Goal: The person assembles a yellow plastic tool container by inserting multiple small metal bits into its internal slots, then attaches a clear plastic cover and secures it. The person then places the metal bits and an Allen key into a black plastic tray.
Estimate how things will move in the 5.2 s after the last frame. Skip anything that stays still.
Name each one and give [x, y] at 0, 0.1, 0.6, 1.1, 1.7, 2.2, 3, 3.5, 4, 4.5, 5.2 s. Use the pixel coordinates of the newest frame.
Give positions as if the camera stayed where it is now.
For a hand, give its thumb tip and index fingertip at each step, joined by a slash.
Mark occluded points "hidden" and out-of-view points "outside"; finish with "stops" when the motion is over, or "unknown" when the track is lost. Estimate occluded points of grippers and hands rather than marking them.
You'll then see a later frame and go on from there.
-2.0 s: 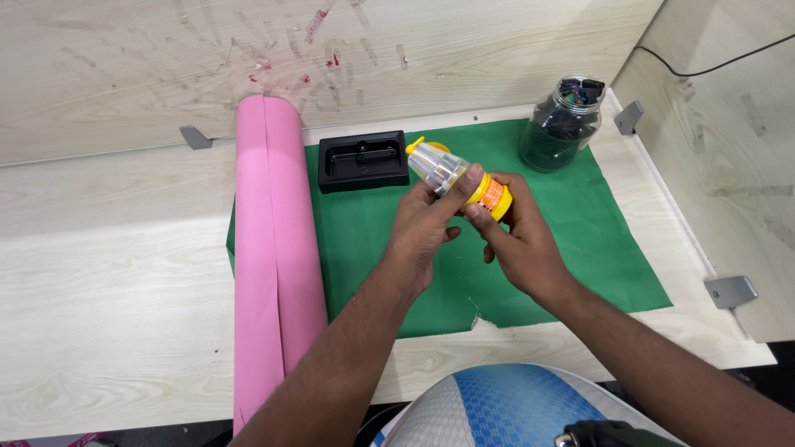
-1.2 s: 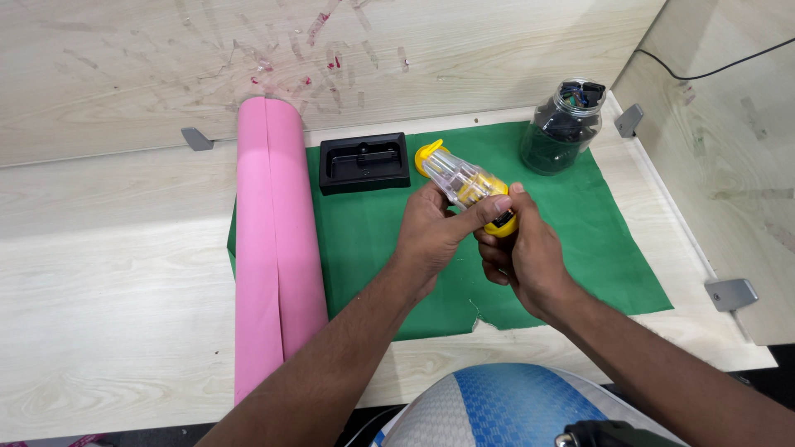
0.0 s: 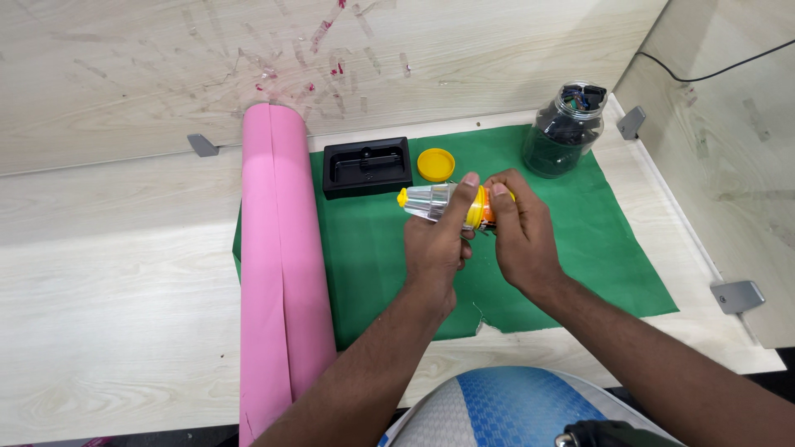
yellow tool container with clear cover: [455, 205] [451, 207] [465, 199] [454, 207] [455, 213] [446, 189] [468, 180] [462, 164] [472, 164] [473, 155] [435, 182]
left hand: [471, 181]/[472, 208] [474, 186]/[475, 205] [494, 203]/[483, 203] [489, 198]/[475, 209] [489, 224]/[475, 222] [477, 168]/[469, 184] [490, 190]/[483, 179] [472, 165]/[474, 161] [481, 174]/[481, 159] [486, 164]/[481, 153] [445, 196]/[437, 175]
right hand: [499, 188]/[483, 199] [500, 187]/[483, 210] [492, 200]/[481, 223] [496, 196]/[477, 224] [475, 219]/[468, 238] [493, 174]/[466, 204] [491, 181]/[464, 205] [505, 148]/[473, 185] [486, 169]/[475, 198] [492, 161]/[468, 181] [473, 179]/[438, 201]

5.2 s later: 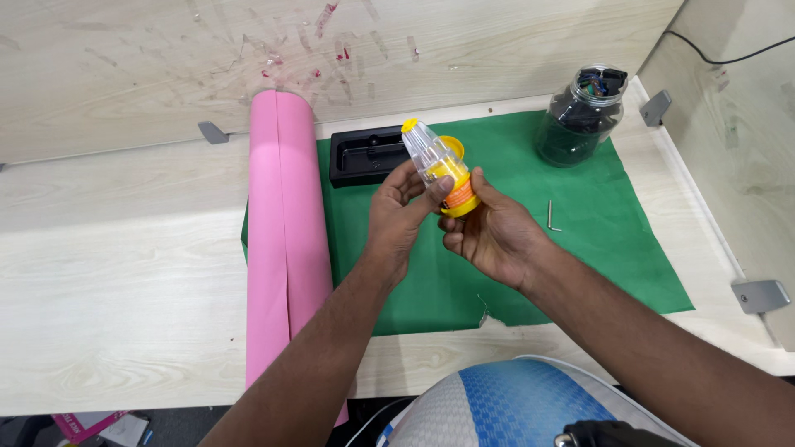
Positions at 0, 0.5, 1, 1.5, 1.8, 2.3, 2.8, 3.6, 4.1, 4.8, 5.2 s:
yellow tool container with clear cover: [440, 169] [431, 178] [447, 188] [487, 197] [505, 162] [502, 137] [504, 147] stops
round yellow lid: [452, 148] [452, 148] [452, 148] [452, 148] [452, 148] [452, 148] [452, 148] [437, 153] [429, 198] [452, 223] [451, 220]
left hand: [449, 184]/[443, 161] [422, 197]/[429, 179] [452, 207]/[446, 182] [488, 214]/[472, 186] [506, 172]/[492, 146] [502, 158]/[486, 134] [494, 168]/[480, 149] [431, 202]/[438, 182] [427, 246]/[433, 222] [445, 227]/[454, 213] [440, 189]/[440, 167]
right hand: [479, 166]/[443, 188] [462, 189]/[437, 199] [468, 208]/[470, 196] [497, 206]/[493, 206] [513, 158]/[507, 157] [514, 152]/[507, 135] [514, 166]/[513, 154] [520, 205]/[510, 202] [516, 228]/[508, 222] [506, 222]/[499, 222] [502, 203]/[493, 203]

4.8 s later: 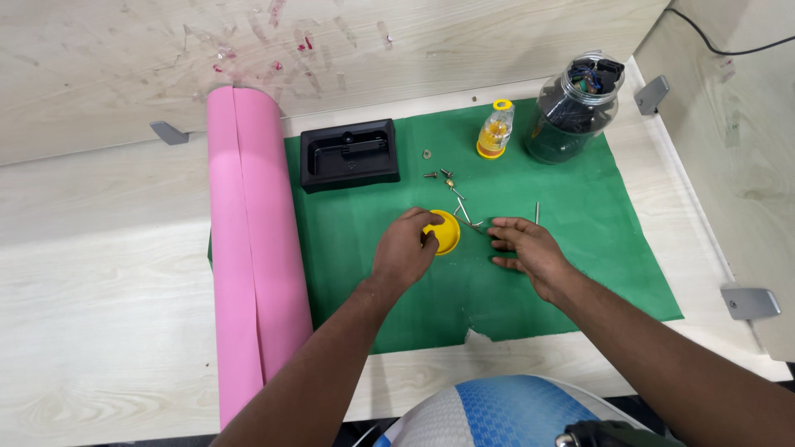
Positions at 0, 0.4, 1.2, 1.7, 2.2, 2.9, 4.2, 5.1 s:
round yellow lid: [440, 232] [439, 228] [439, 228] [436, 241] [433, 264] [431, 246] [425, 241] [429, 265]
dark metal screw: [430, 175] [431, 166] [436, 193] [460, 231] [479, 240] [441, 240] [410, 245] [413, 270]
dark metal screw: [445, 174] [445, 174] [445, 174] [445, 174] [445, 174] [445, 174] [469, 192] [434, 269]
left hand: [433, 238]/[441, 221] [426, 190]/[426, 164] [447, 197]/[446, 191] [440, 273]/[417, 221] [437, 296]/[415, 245] [431, 277]/[409, 231] [427, 274]/[405, 231] [431, 297]/[408, 252]
right hand: [499, 228]/[491, 225] [494, 204]/[484, 202] [461, 190]/[455, 192] [470, 232]/[465, 225] [491, 239]/[483, 236] [447, 248]/[445, 237] [478, 197]/[472, 199] [461, 253]/[460, 248]

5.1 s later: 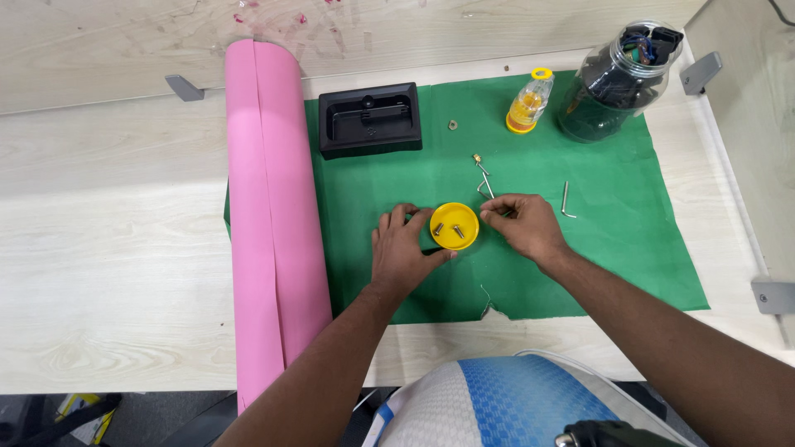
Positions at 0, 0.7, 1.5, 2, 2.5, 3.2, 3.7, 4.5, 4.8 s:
round yellow lid: [453, 226] [431, 180] [436, 176] [446, 187] [446, 196] [446, 195] [455, 201] stops
dark metal screw: [437, 230] [416, 185] [426, 181] [452, 187] [452, 196] stops
dark metal screw: [457, 231] [448, 183] [451, 182] [462, 193] [462, 199] stops
metal washer: [452, 124] [452, 124] [461, 156] [467, 180] [436, 210] [436, 205] hidden hidden [442, 216]
small brass nut: [477, 158] [477, 158] [477, 158] [477, 158] [477, 158] [477, 158] [468, 160] [485, 153] [456, 172]
thin metal screw: [483, 169] [483, 169] [483, 169] [483, 169] [483, 169] hidden hidden [506, 151] [510, 160]
left hand: [453, 260]/[431, 212] [433, 209]/[411, 167] [436, 205]/[416, 160] [447, 217]/[425, 171] [449, 225]/[423, 181] [448, 221]/[420, 176] [462, 157]/[464, 146] [476, 154]/[481, 142] [452, 172]/[450, 161]
right hand: [485, 217]/[484, 211] [475, 162]/[474, 128] [461, 142]/[459, 134] [476, 172]/[477, 168] [512, 180]/[513, 173] [478, 162]/[482, 152] [473, 165]/[471, 150] [511, 156]/[494, 167] [516, 166]/[502, 177]

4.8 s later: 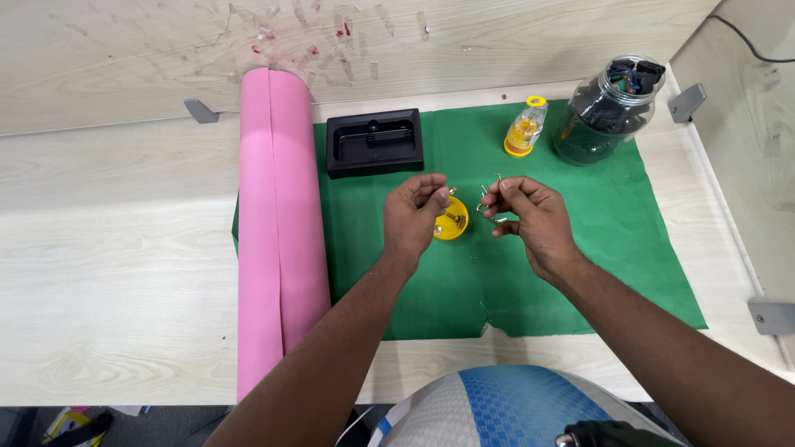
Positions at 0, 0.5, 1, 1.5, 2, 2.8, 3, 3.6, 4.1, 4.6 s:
round yellow lid: [448, 219] [445, 216] [444, 217] [446, 198] [446, 193] [456, 205] [456, 209] [460, 202] [473, 150] [476, 131]
dark metal screw: [451, 217] [451, 217] [451, 208] [452, 199] [451, 193] hidden hidden hidden hidden hidden
dark metal screw: [460, 221] [460, 221] [460, 211] [460, 201] [461, 197] hidden hidden hidden hidden hidden
metal washer: [437, 230] [436, 226] [437, 228] [438, 207] [438, 202] [447, 218] [447, 222] [451, 214] hidden hidden
small brass nut: [451, 190] [453, 195] [454, 200] [455, 205] [455, 200] [466, 217] [466, 220] hidden hidden hidden
thin metal screw: [499, 179] [488, 221] [451, 214] [445, 181] [444, 174] [456, 188] [456, 192] [462, 188] hidden hidden
thin metal screw: hidden hidden hidden hidden [491, 187] [471, 191] [446, 209] [451, 203] hidden hidden
left hand: [447, 189]/[445, 179] [449, 230]/[418, 187] [449, 245]/[429, 198] [452, 224]/[429, 182] [450, 218]/[428, 175] [458, 237]/[436, 186] [460, 240]/[437, 189] [461, 230]/[440, 185] [472, 184]/[450, 137] [481, 187]/[456, 126]
right hand: [505, 184]/[492, 194] [493, 221]/[488, 224] [459, 221]/[461, 221] [500, 203]/[504, 203] [499, 194]/[503, 194] [475, 194]/[474, 194] [488, 207]/[489, 204] [496, 203]/[487, 200] [502, 156]/[503, 149] [497, 165]/[507, 140]

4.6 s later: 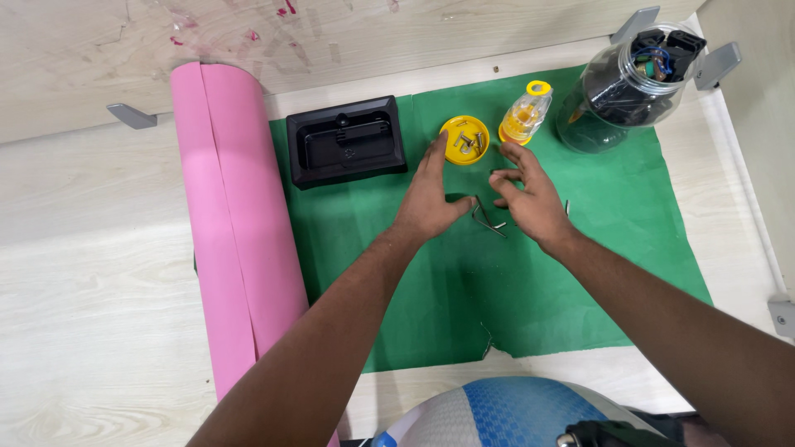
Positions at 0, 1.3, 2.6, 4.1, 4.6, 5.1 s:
black plastic tray: [345, 142] [348, 146] [405, 250] [407, 245] [411, 238] [411, 247]
silver Allen key: [568, 209] [568, 209] [568, 209] [568, 209] [568, 209] [548, 223]
left hand: [474, 203]/[440, 130] [370, 238]/[359, 200] [422, 323]/[420, 305] [368, 229]/[342, 182] [382, 239]/[367, 200] [375, 285]/[340, 239]
right hand: [493, 179]/[503, 143] [536, 319]/[533, 281] [516, 257]/[515, 248] [468, 162]/[471, 154] [537, 217]/[546, 201] [555, 252]/[563, 251]

